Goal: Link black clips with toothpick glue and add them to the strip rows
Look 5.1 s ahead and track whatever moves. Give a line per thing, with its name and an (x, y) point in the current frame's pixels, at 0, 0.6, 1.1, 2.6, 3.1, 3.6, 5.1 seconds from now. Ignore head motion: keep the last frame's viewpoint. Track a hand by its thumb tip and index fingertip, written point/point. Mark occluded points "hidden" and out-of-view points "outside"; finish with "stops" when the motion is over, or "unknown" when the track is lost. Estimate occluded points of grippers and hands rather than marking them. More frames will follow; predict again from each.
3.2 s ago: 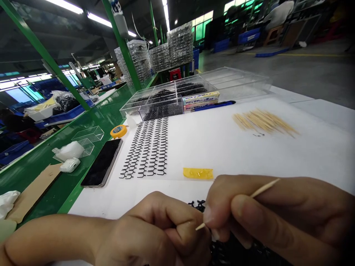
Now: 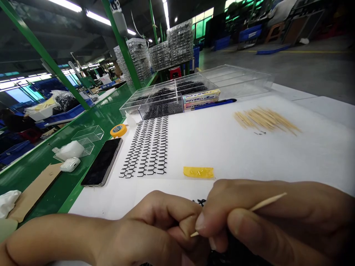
left hand: outside/(166, 245) outside/(173, 237) (190, 242)/(172, 254) (179, 216)/(180, 243) (199, 207)/(162, 212) (199, 209)/(168, 210) (195, 205)/(175, 194)

